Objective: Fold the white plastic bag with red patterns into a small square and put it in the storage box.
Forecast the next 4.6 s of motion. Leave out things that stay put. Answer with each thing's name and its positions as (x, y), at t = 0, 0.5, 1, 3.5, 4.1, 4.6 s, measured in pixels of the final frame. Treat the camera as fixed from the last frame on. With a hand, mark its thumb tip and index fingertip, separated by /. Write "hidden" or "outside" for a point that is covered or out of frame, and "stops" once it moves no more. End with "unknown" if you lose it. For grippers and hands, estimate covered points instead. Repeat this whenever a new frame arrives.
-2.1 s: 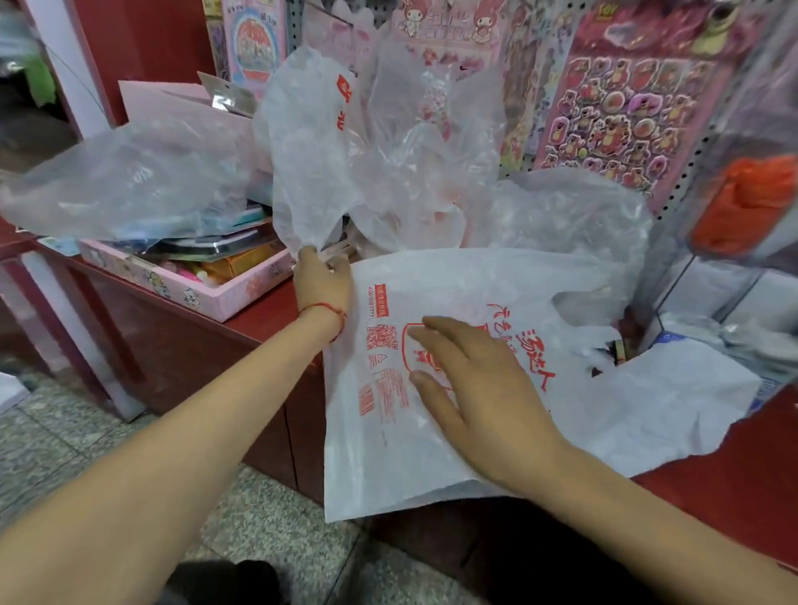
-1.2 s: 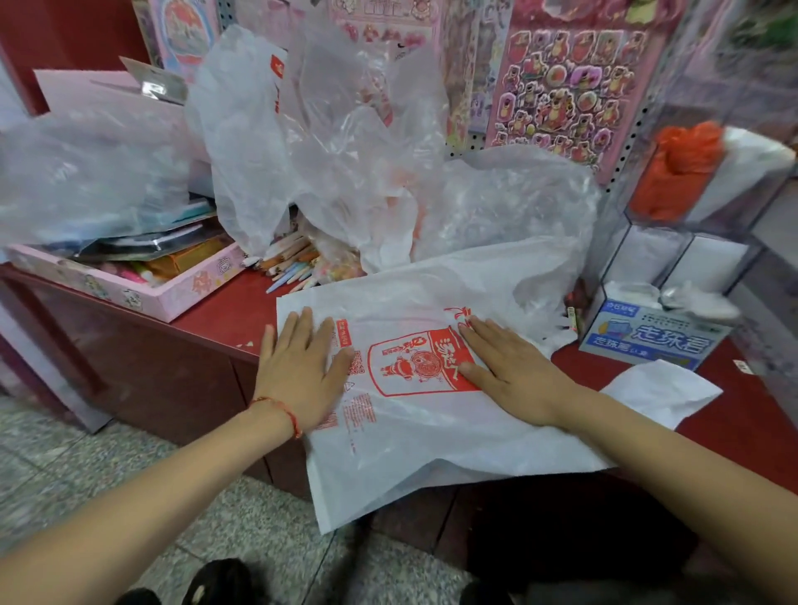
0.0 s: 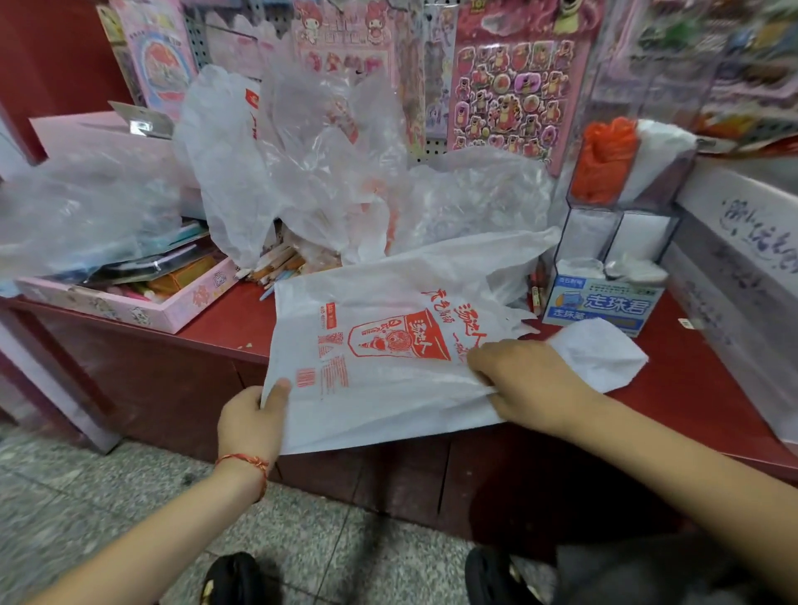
white plastic bag with red print: (430, 343) (433, 344) (420, 346) (369, 341) (367, 352) (376, 368)
left hand: (282, 379)/(283, 413) (284, 377)/(288, 404) (262, 396)/(263, 395) (212, 350)/(221, 365) (256, 402)/(258, 441) (234, 345)/(222, 368)
right hand: (511, 408)/(492, 385) (581, 383)/(562, 350) (453, 406)/(436, 399) (362, 321)/(376, 327) (357, 322)/(373, 328) (347, 348)/(377, 337)

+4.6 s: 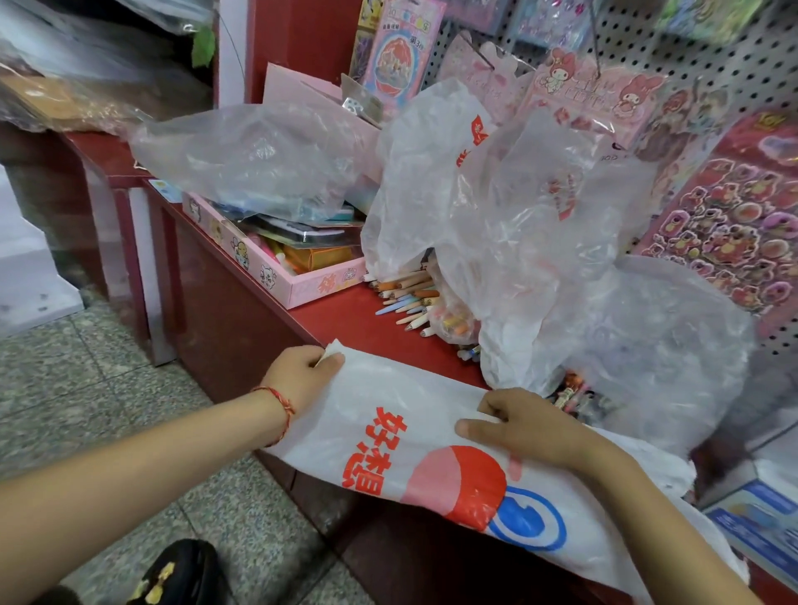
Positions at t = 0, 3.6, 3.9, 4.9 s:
white plastic bag with red print: (480, 468) hidden (483, 441) (508, 450)

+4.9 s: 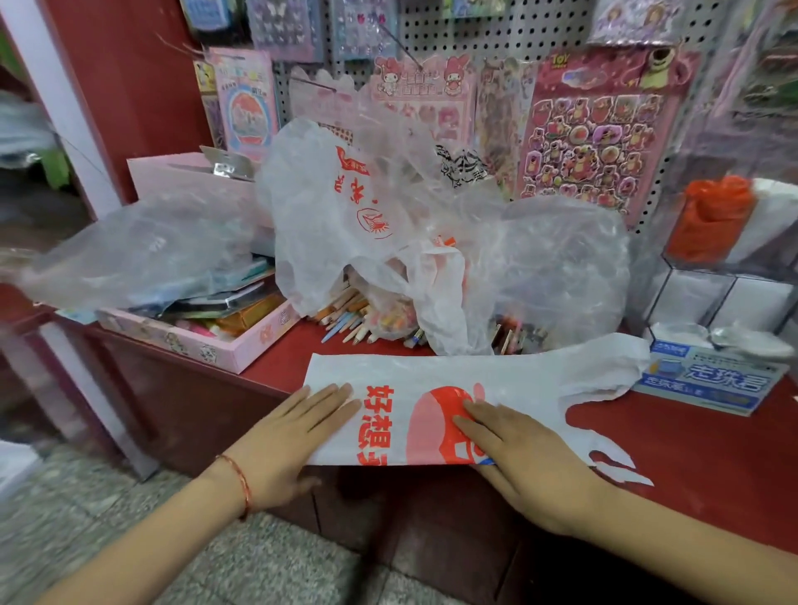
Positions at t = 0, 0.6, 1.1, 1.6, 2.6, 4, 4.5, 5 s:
white plastic bag with red print: (468, 405) (458, 383) (470, 394) (467, 393) (470, 395) hidden (482, 362) (495, 394)
left hand: (312, 509)/(352, 405) (329, 375)/(307, 409) (319, 378)/(309, 407) (471, 423)/(454, 367) (370, 422)/(330, 399) unknown
right hand: (469, 440)/(461, 437) (510, 376)/(523, 392) (506, 373)/(554, 386) (500, 379)/(548, 393) (363, 440)/(381, 377) unknown

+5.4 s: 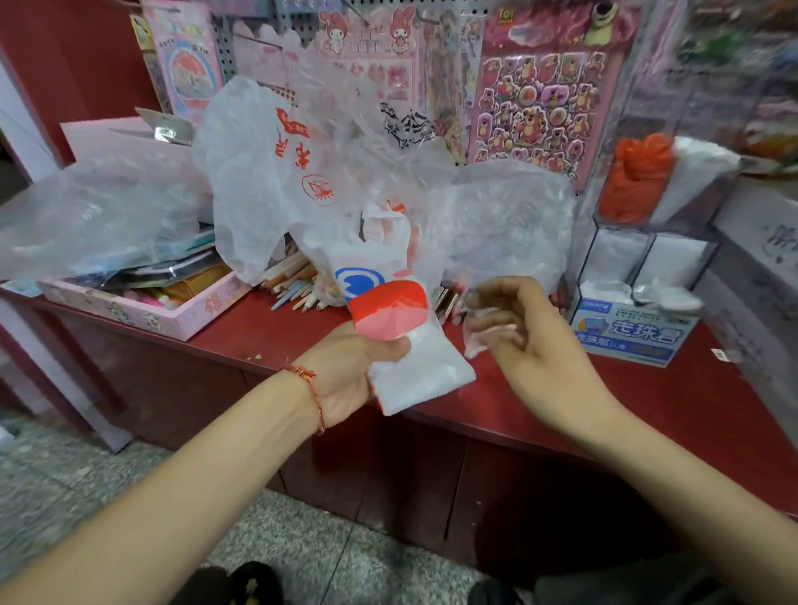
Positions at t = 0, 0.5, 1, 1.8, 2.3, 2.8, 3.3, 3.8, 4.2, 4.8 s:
white plastic bag with red print: (399, 324) (395, 322) (410, 343) (407, 345) (393, 350) (415, 360) (394, 371) (407, 368) (404, 376) (407, 382)
left hand: (415, 346)/(426, 322) (410, 336)/(440, 338) (434, 350)/(450, 334) (415, 338)/(430, 337) (433, 356)/(446, 355) (414, 342)/(443, 338) (399, 368)/(393, 339) (392, 360)/(433, 352) (407, 370)/(426, 356) (406, 367)/(432, 365)
right hand: (488, 339)/(468, 294) (437, 343)/(423, 352) (449, 336)/(454, 345) (491, 322)/(476, 289) (423, 383)/(417, 363) (429, 363)/(444, 335) (441, 395)/(405, 364) (421, 371)/(427, 357) (419, 400)/(416, 339) (429, 388)/(407, 379)

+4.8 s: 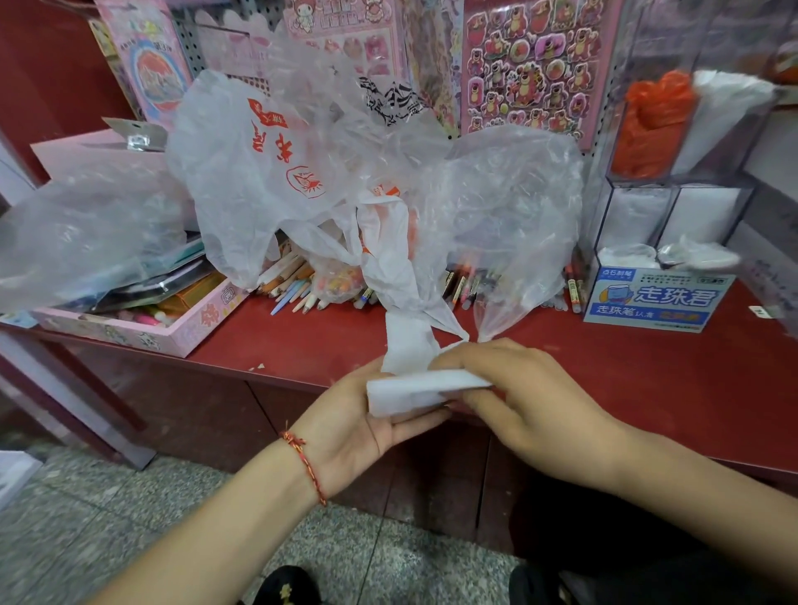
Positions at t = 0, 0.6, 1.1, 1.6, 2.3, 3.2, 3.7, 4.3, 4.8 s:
white plastic bag with red print: (418, 384) (495, 340) (543, 309) (541, 333) (560, 312) (766, 125) (719, 151) (706, 162) (690, 202)
left hand: (416, 368)/(443, 361) (492, 331)/(507, 323) (555, 309)/(541, 276) (557, 346)/(553, 291) (568, 318)/(571, 323) (709, 196)/(724, 150) (667, 199)/(715, 167) (687, 152)/(700, 136) (634, 173)/(672, 153)
right hand: (443, 389)/(417, 382) (510, 323)/(502, 312) (560, 296)/(580, 278) (537, 349)/(524, 309) (577, 296)/(579, 285) (766, 128)/outside (732, 155)/(725, 127) (710, 163)/(706, 135) (739, 186)/(701, 158)

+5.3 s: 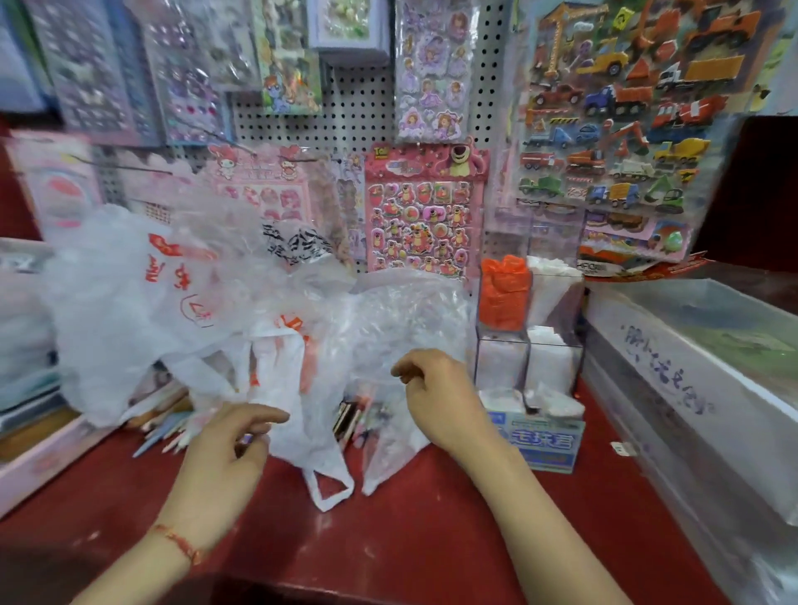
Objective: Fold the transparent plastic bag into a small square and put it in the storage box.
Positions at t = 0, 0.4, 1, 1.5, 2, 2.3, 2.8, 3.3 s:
transparent plastic bag: (411, 337) (411, 337) (397, 352) (380, 362) (424, 422) (401, 517) (369, 586) (338, 587)
left hand: (259, 436)/(302, 406) (209, 468)/(233, 453) (234, 452)/(256, 435) (274, 392)/(316, 425) (305, 425)/(313, 399) (301, 488)/(313, 466) (277, 463)/(295, 470) (259, 455)/(276, 447)
right hand: (417, 379)/(390, 370) (284, 426)/(272, 406) (415, 415)/(446, 387) (388, 395)/(391, 375) (497, 457)/(482, 507) (472, 412)/(440, 426) (424, 437)/(427, 483) (397, 470)/(393, 446)

